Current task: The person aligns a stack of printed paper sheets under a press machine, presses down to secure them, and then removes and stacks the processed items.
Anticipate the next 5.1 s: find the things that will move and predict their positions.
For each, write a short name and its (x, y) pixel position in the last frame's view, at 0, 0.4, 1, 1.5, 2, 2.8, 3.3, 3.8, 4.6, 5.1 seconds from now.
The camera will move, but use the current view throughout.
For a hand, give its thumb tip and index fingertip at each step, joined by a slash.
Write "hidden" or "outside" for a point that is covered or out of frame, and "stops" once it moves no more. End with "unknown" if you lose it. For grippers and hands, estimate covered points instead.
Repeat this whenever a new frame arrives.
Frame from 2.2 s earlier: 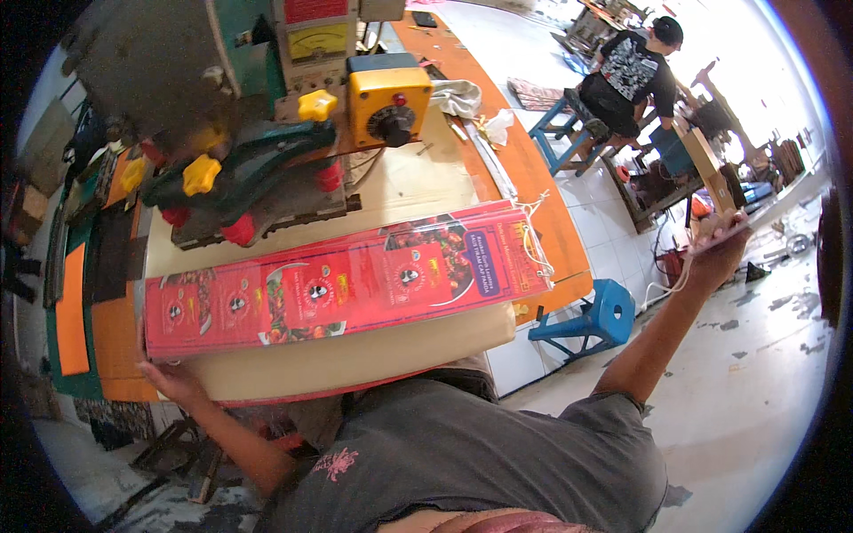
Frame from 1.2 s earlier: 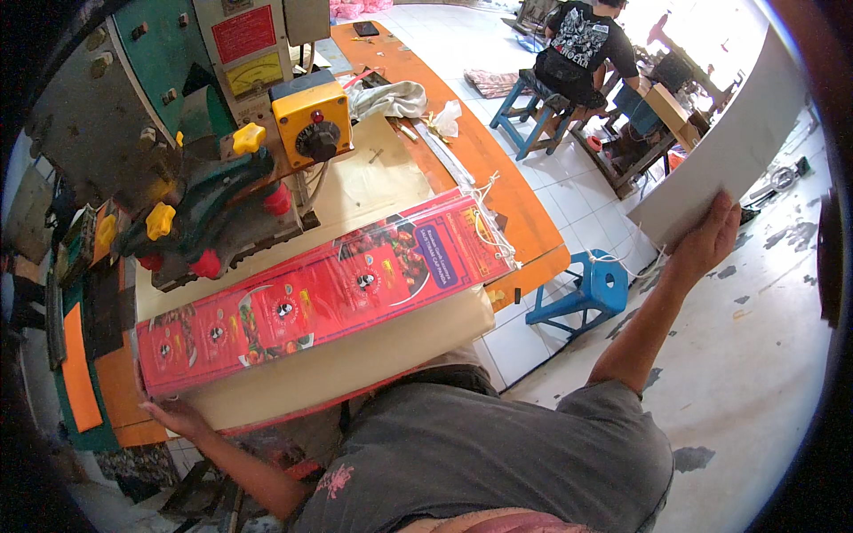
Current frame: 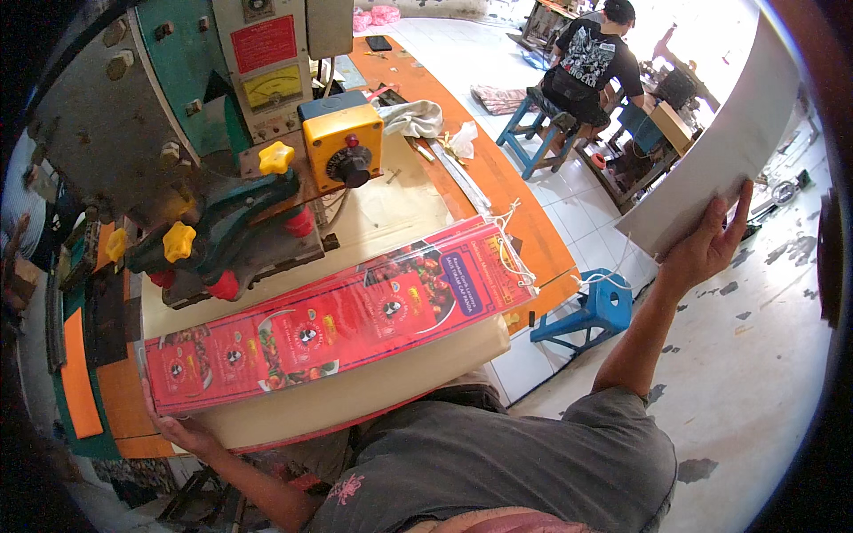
red printed sheet with white back and string: (726, 140) (725, 140) (723, 141) (724, 141) (725, 154) (697, 173) (680, 176) (689, 188) (667, 138) (435, 162)
right hand: (724, 197)/(746, 182) (722, 198)/(745, 182) (717, 193)/(737, 181) (717, 195)/(737, 183) (723, 202)/(738, 184) (705, 204)/(713, 196) (694, 212)/(684, 198) (695, 215)/(696, 202) (653, 253)/(661, 234) (620, 264)/(610, 243)

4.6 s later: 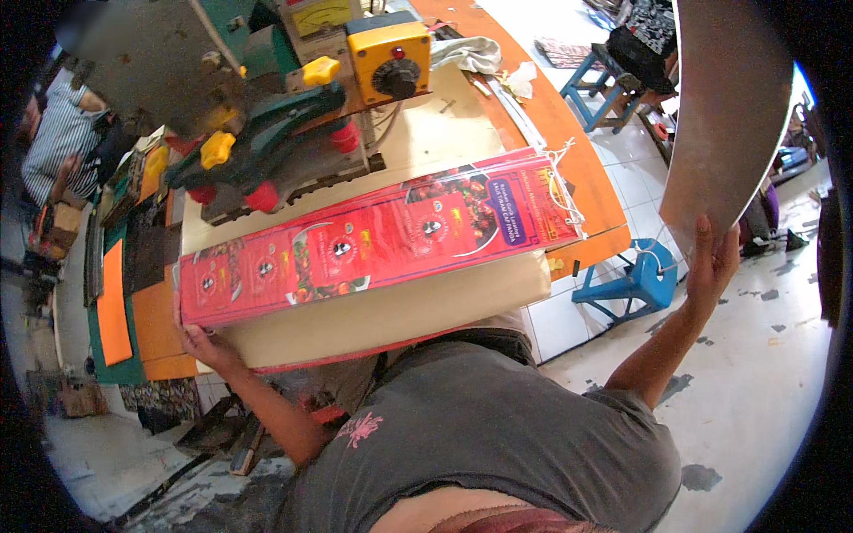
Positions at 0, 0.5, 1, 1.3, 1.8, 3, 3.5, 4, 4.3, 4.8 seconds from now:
stack of red printed sheets: (371, 243) (367, 240) (343, 265) (475, 171) (372, 261) (345, 249) (365, 236) (369, 232) (356, 237) (340, 248)
red printed sheet with white back and string: (726, 107) (488, 92) (433, 161) (392, 257) (387, 244) (345, 247) hidden hidden hidden hidden
left hand: (189, 325)/(184, 299) (191, 323)/(181, 294) (190, 323)/(181, 296) (194, 333)/(184, 310) (179, 350)/(173, 300) (179, 341)/(166, 303) (166, 352)/(166, 309) (166, 355)/(167, 306) (158, 321)/(180, 284) (175, 306)/(195, 280)
right hand: (703, 223)/(714, 206) (670, 226)/(662, 200) (655, 231)/(658, 216) (589, 239)/(572, 221) (496, 265)/(467, 224) (507, 247)/(524, 206) (584, 189)/(547, 153) (579, 184)/(541, 155) (579, 165)/(536, 155) (560, 177)/(531, 167)

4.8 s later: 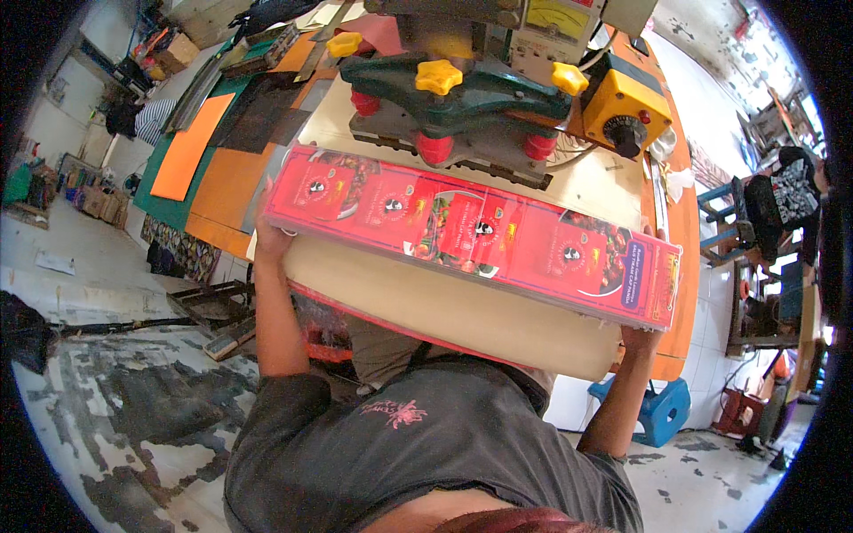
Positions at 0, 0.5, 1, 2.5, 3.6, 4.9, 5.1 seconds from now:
stack of red printed sheets: (464, 229) (494, 231) (513, 238) (491, 234) stops
left hand: (265, 181)/(299, 170) (256, 176)/(282, 148) (275, 163)/(298, 125) (250, 171)/(280, 156) (256, 180)/(279, 168) (265, 177)/(290, 165) (262, 176)/(287, 164)
right hand: (666, 286)/(647, 262) (669, 278)/(662, 245) (690, 271)/(666, 228) (682, 277)/(646, 236) stops

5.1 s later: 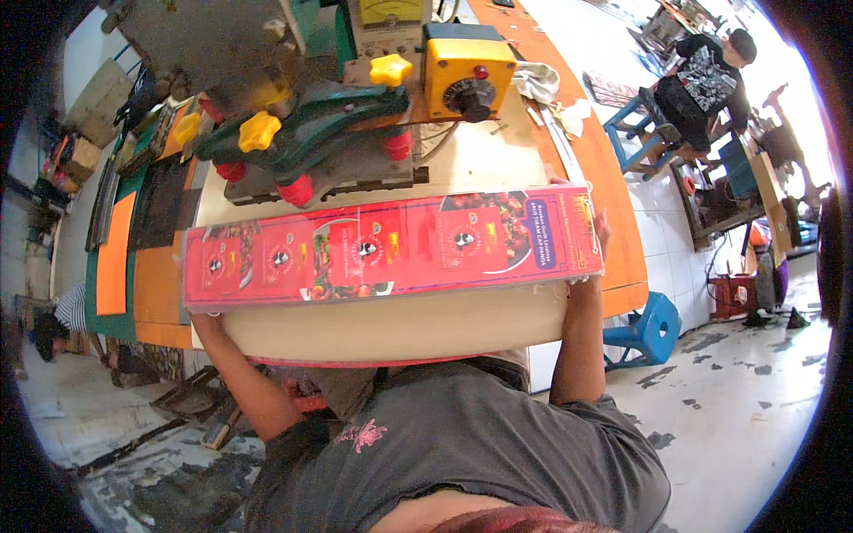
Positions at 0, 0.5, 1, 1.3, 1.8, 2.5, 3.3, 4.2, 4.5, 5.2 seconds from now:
stack of red printed sheets: (388, 248) (388, 247) (388, 249) (391, 247) (385, 248) (395, 247) (393, 249) (377, 252) (363, 255) (341, 266)
left hand: (181, 266)/(199, 246) (181, 273)/(199, 252) (179, 275)/(198, 255) (178, 278)/(197, 257) (177, 271)/(198, 250) (173, 274)/(195, 254) (149, 273)/(167, 243) (342, 295)/(329, 275) (339, 288)/(330, 275) (320, 272)/(322, 255)
right hand: (607, 206)/(560, 184) (607, 213)/(559, 186) (605, 206)/(557, 182) (605, 205)/(558, 182) (612, 208)/(566, 186) (600, 202)/(561, 182) (610, 203)/(571, 178) (482, 310)/(493, 199) (490, 319)/(484, 205) (393, 321)/(350, 235)

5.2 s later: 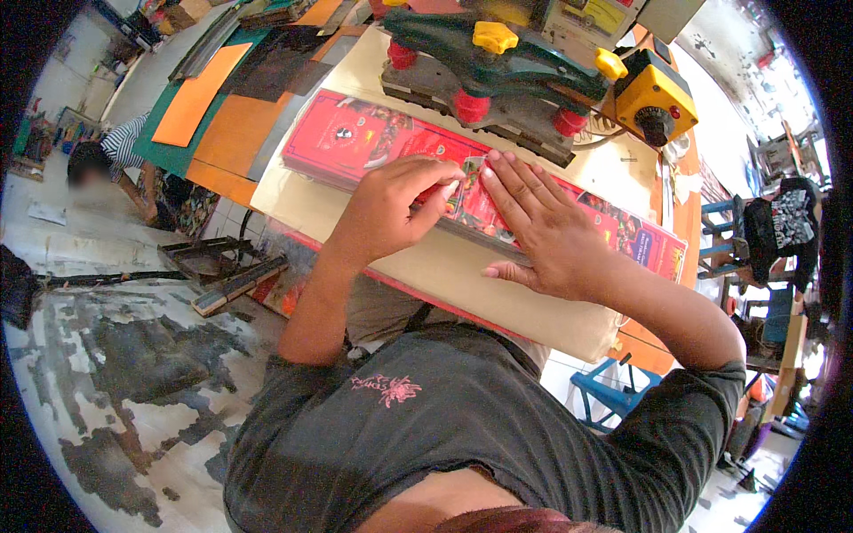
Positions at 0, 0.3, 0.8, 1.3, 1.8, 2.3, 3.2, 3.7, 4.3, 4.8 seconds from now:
stack of red printed sheets: (473, 193) (475, 193) (467, 192) (476, 194) (475, 190) (500, 210) (494, 201) (501, 207) stops
left hand: (451, 188)/(459, 175) (444, 180)/(451, 166) (444, 172)/(435, 140) (394, 143)/(382, 121) (346, 67)/(333, 58) (343, 83)/(334, 98) (350, 84)/(342, 99) (350, 83)/(337, 99) (341, 85)/(333, 98) (342, 84)/(335, 99)
right hand: (492, 266)/(495, 171) (486, 248)/(485, 132) (480, 262)/(469, 170) (441, 243)/(412, 160) (453, 232)/(408, 167) (443, 233)/(408, 172) (441, 233)/(408, 171) stops

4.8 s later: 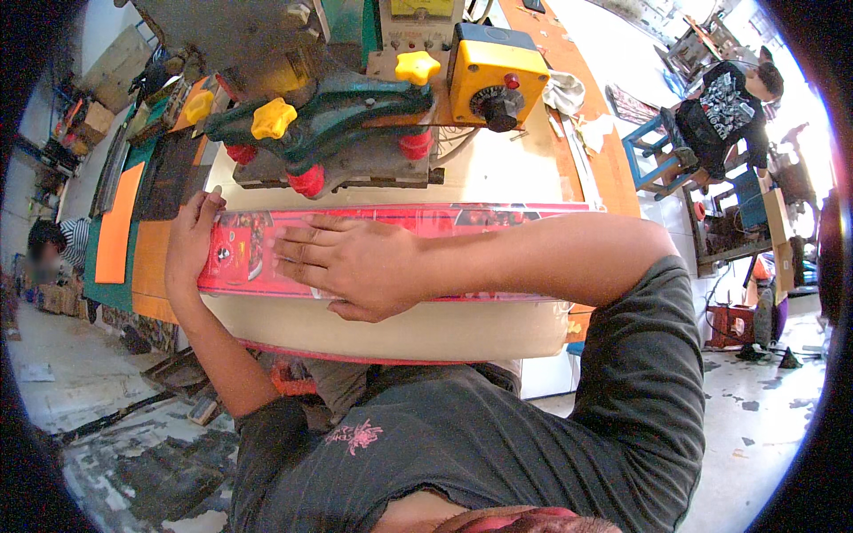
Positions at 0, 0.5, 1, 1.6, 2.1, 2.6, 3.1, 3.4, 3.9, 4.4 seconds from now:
stack of red printed sheets: (400, 252) (401, 252) (402, 251) (396, 251) (390, 250) (387, 250) (402, 249) (394, 256) (388, 256) (383, 257)
left hand: (214, 193)/(217, 205) (214, 193)/(218, 204) (212, 195)/(215, 209) (212, 195)/(216, 207) (204, 179)/(206, 189) (131, 254)/(116, 262) (133, 267)/(117, 281) (128, 260)/(111, 271) (132, 256)/(114, 267) (137, 257)/(127, 264)

